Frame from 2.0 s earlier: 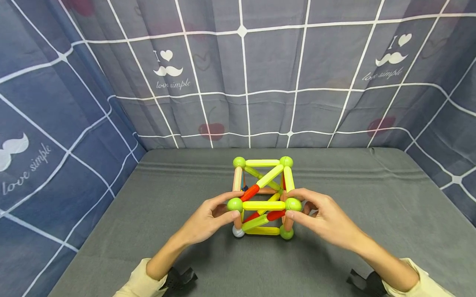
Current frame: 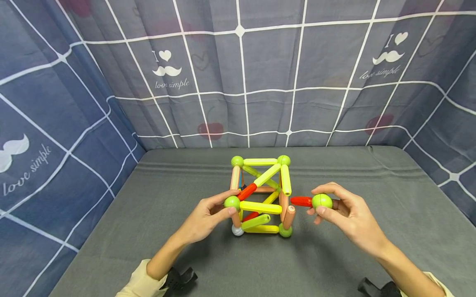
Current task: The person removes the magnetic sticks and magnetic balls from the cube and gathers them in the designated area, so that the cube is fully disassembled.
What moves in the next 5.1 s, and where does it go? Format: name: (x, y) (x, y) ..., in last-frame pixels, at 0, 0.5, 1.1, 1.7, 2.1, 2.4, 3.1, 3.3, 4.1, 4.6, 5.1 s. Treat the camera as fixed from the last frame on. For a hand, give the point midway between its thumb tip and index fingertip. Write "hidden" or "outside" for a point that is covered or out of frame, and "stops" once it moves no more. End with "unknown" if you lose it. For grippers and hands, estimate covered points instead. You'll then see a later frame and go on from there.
green magnetic ball: (322, 202) (330, 204) (327, 212) (329, 214) (327, 218) (328, 208) (319, 180) stops
short red magnetic stick: (301, 201) (319, 201) (319, 207) (320, 209) (322, 210) stops
right hand: (314, 204) (321, 205) (319, 214) (320, 217) (321, 224) (322, 207) (317, 182) (316, 181) (311, 170) (281, 173) (289, 174)

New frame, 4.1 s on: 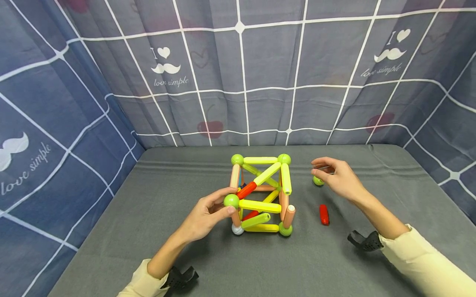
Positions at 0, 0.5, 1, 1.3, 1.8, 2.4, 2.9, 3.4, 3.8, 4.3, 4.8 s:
long lime magnetic stick: (286, 179) (286, 181) (295, 182) (311, 191) (330, 236) (334, 250) (335, 252) (335, 252) stops
right hand: (311, 169) (281, 172) (289, 173) (305, 183) (323, 225) (325, 240) (325, 244) (325, 243) (314, 229) (282, 223) (285, 220)

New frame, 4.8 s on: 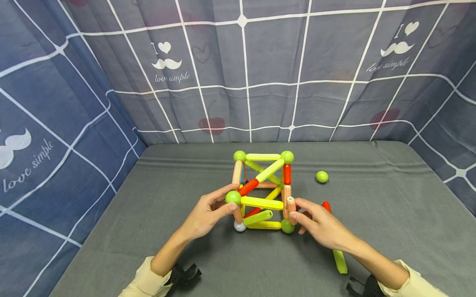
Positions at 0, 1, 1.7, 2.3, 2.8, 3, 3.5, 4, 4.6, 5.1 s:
long peach magnetic stick: (292, 210) (308, 222) (338, 234) (351, 251) (346, 252) (347, 253) (347, 257) stops
long yellow magnetic stick: (263, 203) (263, 203) (263, 203) (263, 203) (263, 203) (263, 203) (263, 203) (263, 203) (262, 203) (273, 199)
right hand: (287, 218) (302, 213) (330, 224) (341, 240) (338, 241) (338, 241) (335, 232) (280, 212) (261, 208) (271, 201)

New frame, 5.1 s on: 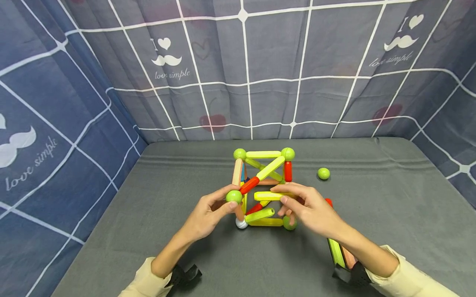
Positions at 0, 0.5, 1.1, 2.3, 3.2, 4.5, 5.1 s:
long yellow magnetic stick: (274, 196) (285, 198) (307, 205) (357, 237) (353, 248) (350, 235) (350, 235)
right hand: (273, 199) (285, 201) (302, 208) (350, 230) (348, 237) (268, 214) (269, 218)

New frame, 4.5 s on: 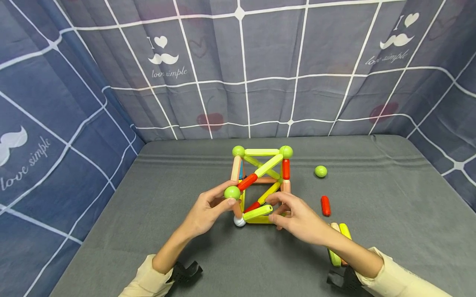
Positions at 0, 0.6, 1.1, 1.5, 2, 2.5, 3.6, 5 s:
long lime magnetic stick: (257, 212) (260, 214) (269, 214) (285, 216) (300, 217) (315, 220) (353, 230) (357, 243)
right hand: (265, 212) (266, 216) (273, 211) (288, 209) (302, 207) (313, 205) (346, 216) (354, 229)

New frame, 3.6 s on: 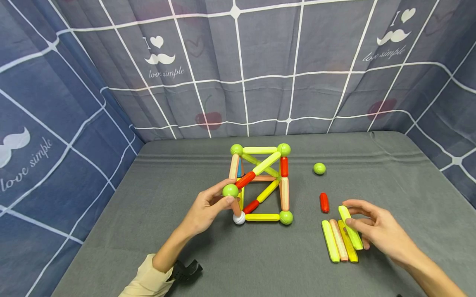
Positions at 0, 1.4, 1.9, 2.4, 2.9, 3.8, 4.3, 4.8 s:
long lime magnetic stick: (350, 228) (355, 240) (354, 240) (347, 225) stops
short red magnetic stick: (245, 180) (245, 180) (245, 180) (245, 180) (245, 180) (246, 182) (247, 186) (249, 193)
right hand: (344, 214) (353, 226) (351, 227) (329, 213) (260, 192) (239, 187) (244, 189) (246, 199)

